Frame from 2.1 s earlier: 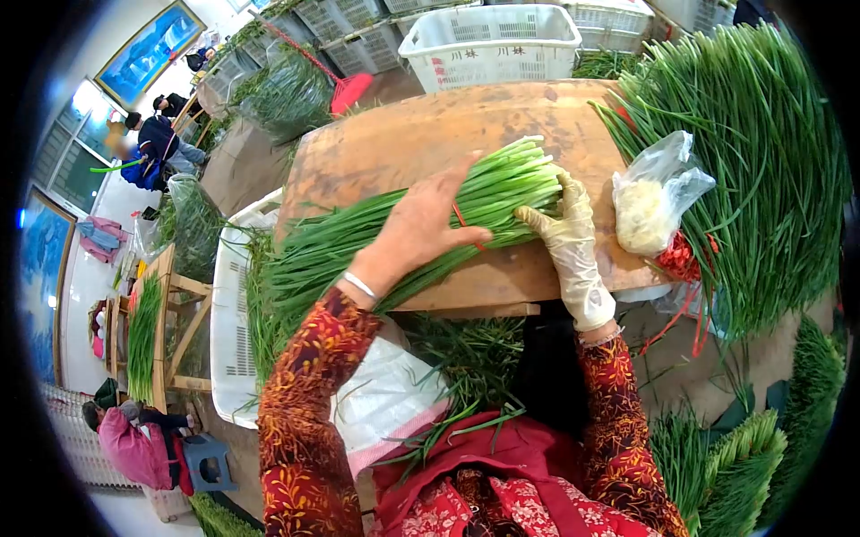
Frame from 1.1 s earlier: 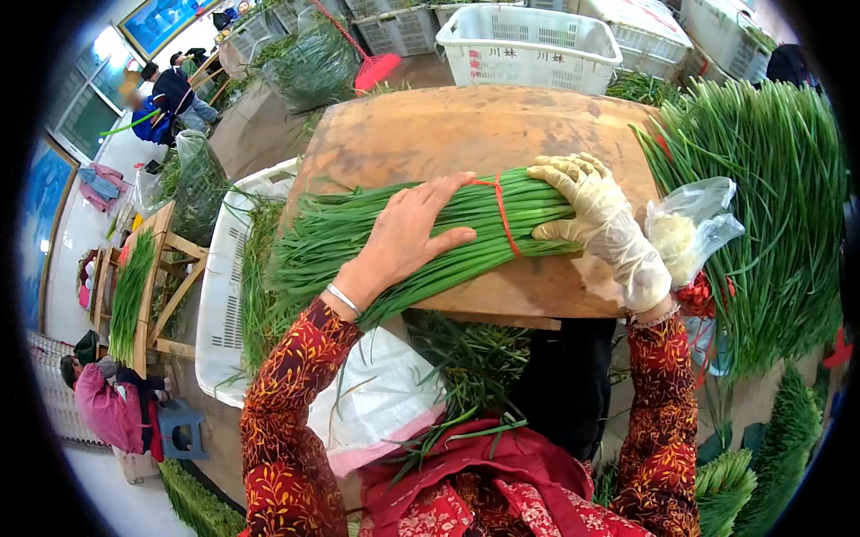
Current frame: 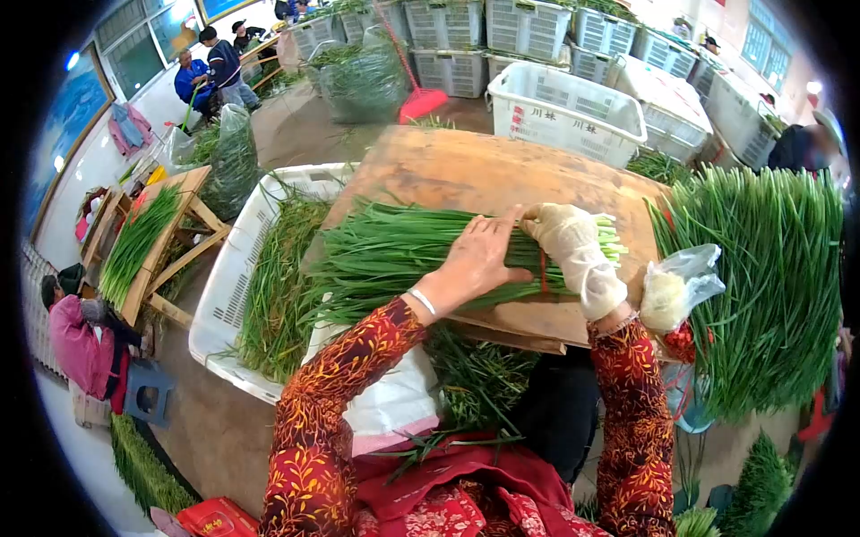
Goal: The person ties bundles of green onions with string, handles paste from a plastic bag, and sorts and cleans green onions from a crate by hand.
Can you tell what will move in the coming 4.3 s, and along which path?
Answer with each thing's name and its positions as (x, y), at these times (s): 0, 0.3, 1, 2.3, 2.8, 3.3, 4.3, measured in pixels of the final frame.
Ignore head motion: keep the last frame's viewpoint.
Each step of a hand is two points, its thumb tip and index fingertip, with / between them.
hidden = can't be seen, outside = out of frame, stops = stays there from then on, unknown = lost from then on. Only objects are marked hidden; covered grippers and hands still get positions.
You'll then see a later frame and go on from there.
bundle of green onions: (457, 258) (457, 254) (445, 260) (469, 270) (476, 275) (478, 265) (468, 265)
left hand: (521, 275)/(510, 209) (518, 276)/(507, 203) (540, 289)/(551, 218) (532, 276)/(547, 236) (534, 296)/(533, 245) (537, 300)/(543, 232) (539, 301)/(543, 231)
right hand: (521, 223)/(527, 219) (526, 214)/(530, 210) (542, 222)/(539, 220) (537, 298)/(537, 292) (549, 228)/(546, 225) (604, 244)/(608, 227) (590, 239)/(592, 234)

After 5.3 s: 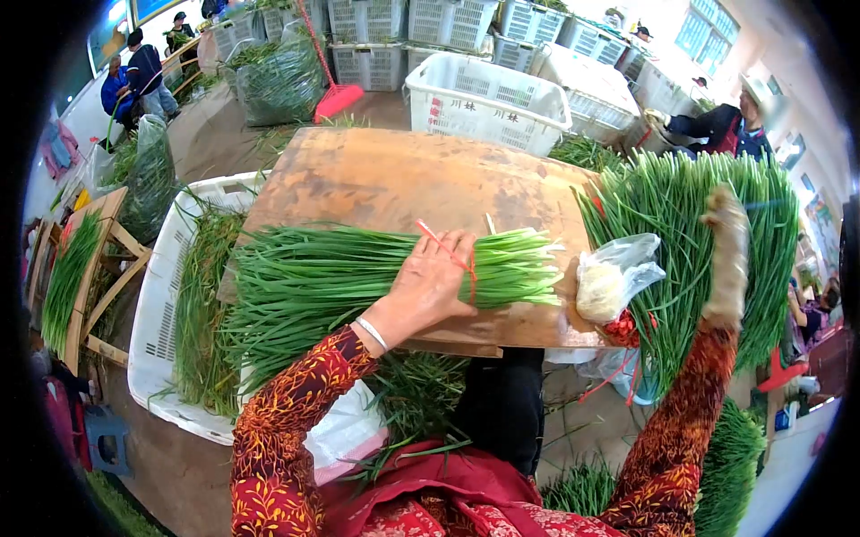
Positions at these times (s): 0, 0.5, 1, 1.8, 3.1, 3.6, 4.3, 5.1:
bundle of green onions: (390, 279) (380, 277) (401, 283) (804, 417) (517, 528) hidden (415, 515) (415, 507)
red string: (472, 271) (468, 272) (473, 275) (422, 230) (424, 243) (370, 358) (410, 500) (422, 501)
left hand: (470, 310)/(469, 233) (469, 311)/(469, 236) (469, 312)/(475, 228) (468, 296)/(434, 151) (369, 237)/(404, 222) (310, 267)/(379, 268) (404, 454)/(425, 468) (409, 458)/(428, 477)
right hand: (737, 193)/(724, 199) (512, 232)/(518, 227) (742, 185)/(734, 181) (585, 341)/(593, 277) (633, 321)/(631, 301) (559, 335)/(608, 311) (507, 501)/(506, 485) (519, 490)/(527, 483)

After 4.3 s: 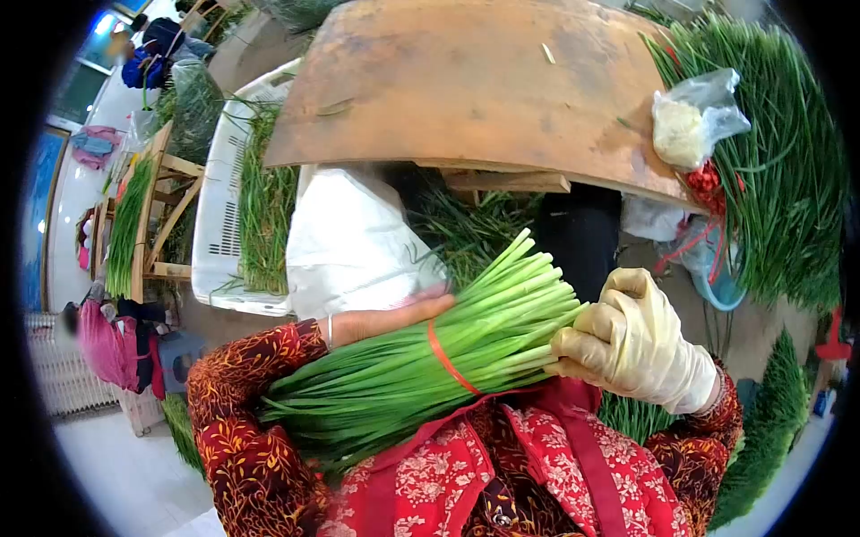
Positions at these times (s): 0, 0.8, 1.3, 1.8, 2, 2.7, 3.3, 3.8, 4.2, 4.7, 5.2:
bundle of green onions: (423, 362) (437, 355) (451, 348) (430, 356) (440, 358) (443, 343) (734, 338) (730, 372) (714, 436) (709, 416) (709, 416)
red string: (447, 360) (462, 365) (461, 361) (457, 366) (454, 364) (449, 348) (673, 288) (772, 337) (700, 480) hidden hidden
left hand: (443, 296)/(472, 322) (453, 306)/(476, 336) (446, 308)/(471, 333) (454, 316)/(467, 336) (462, 317)/(472, 349) (434, 289)/(464, 313) (682, 329)/(662, 199) (553, 345)/(571, 320) (582, 326)/(596, 306) (581, 306)/(602, 276) (552, 223)/(570, 206)
right hand: (556, 370)/(556, 342) (574, 359)/(585, 348) (590, 362)/(603, 323) (571, 339)/(574, 322) (555, 345)/(557, 331) (605, 281)/(616, 248) (661, 367)/(671, 265) (733, 410)/(737, 367) (700, 468)/(687, 459) (647, 311)/(639, 294) (645, 177)/(644, 166)

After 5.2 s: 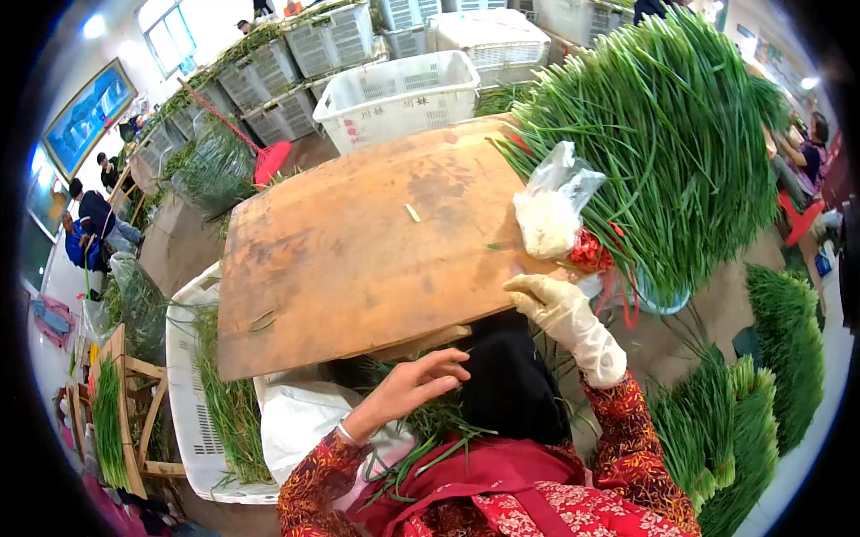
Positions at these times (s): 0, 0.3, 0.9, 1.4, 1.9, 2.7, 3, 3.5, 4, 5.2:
clear plastic bag of pale paste: (554, 208) (554, 208) (561, 217) (491, 246) (479, 326) (452, 332) (427, 326) (461, 356) (416, 341) hidden
left hand: (459, 377)/(471, 354) (479, 264)/(472, 239) (545, 203)/(541, 205) (499, 253)/(480, 225) (463, 331)/(458, 299) (442, 347)/(443, 321) (393, 330)/(425, 309) (403, 339)/(457, 325) (342, 337)/(399, 305) unknown
right hand: (525, 298)/(521, 287) (532, 294)/(529, 286) (562, 263)/(560, 262) (523, 295)/(527, 282) (522, 314)/(505, 248) (483, 336)/(466, 298) (494, 369)/(483, 360) (469, 295)/(462, 273) (482, 280)/(468, 273) (492, 407)/(482, 382)

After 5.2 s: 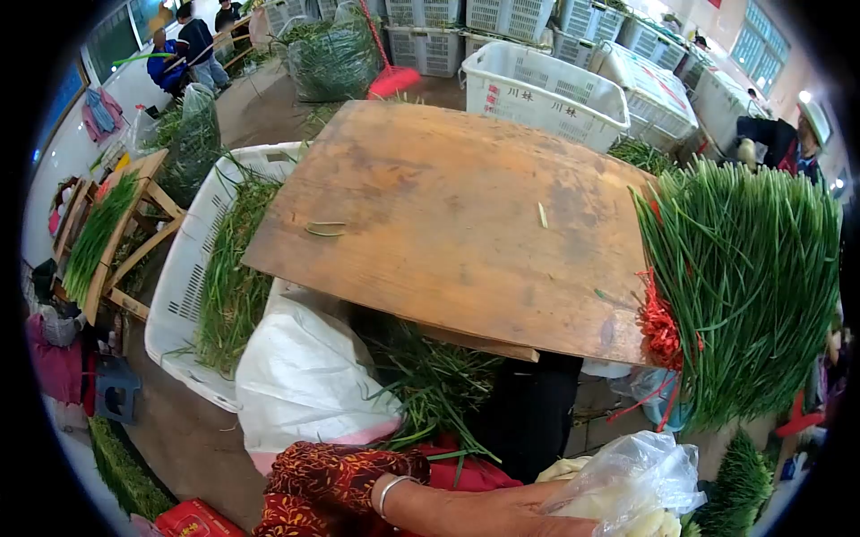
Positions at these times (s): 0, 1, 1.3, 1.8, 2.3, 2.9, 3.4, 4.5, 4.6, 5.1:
clear plastic bag of pale paste: hidden hidden hidden hidden (577, 426) (565, 372) (557, 325) (569, 337) (592, 338) (651, 239)
right hand: (557, 452)/(556, 422) (569, 460)/(573, 431) (568, 468)/(574, 435) (575, 470)/(584, 439) (590, 455)/(600, 424) (629, 415)/(642, 390) (673, 363)/(668, 333) (670, 233)/(655, 225) (705, 230)/(683, 213) (685, 200)/(677, 196)

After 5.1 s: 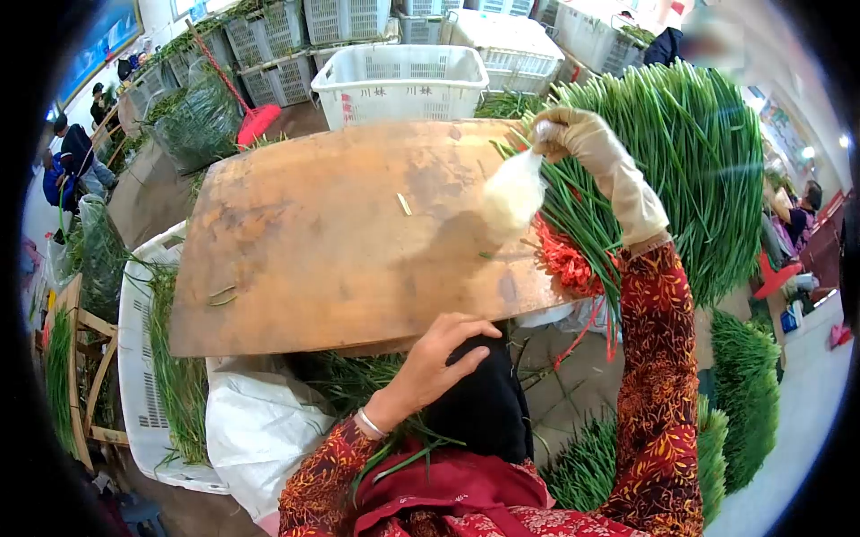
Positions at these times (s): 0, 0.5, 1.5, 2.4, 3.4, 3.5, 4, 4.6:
clear plastic bag of pale paste: (515, 188) (510, 190) (489, 190) stops
left hand: (480, 356)/(487, 336) (470, 336)/(477, 314) (190, 414)/(177, 411) (228, 309)/(194, 301) (229, 310)/(199, 293) (230, 310)/(199, 293) (233, 311)/(202, 292) (205, 312)/(186, 295)
right hand: (539, 136)/(531, 135) (536, 160)/(529, 155) (289, 360)/(290, 329) (292, 351)/(277, 328) (290, 351)/(274, 328) stops

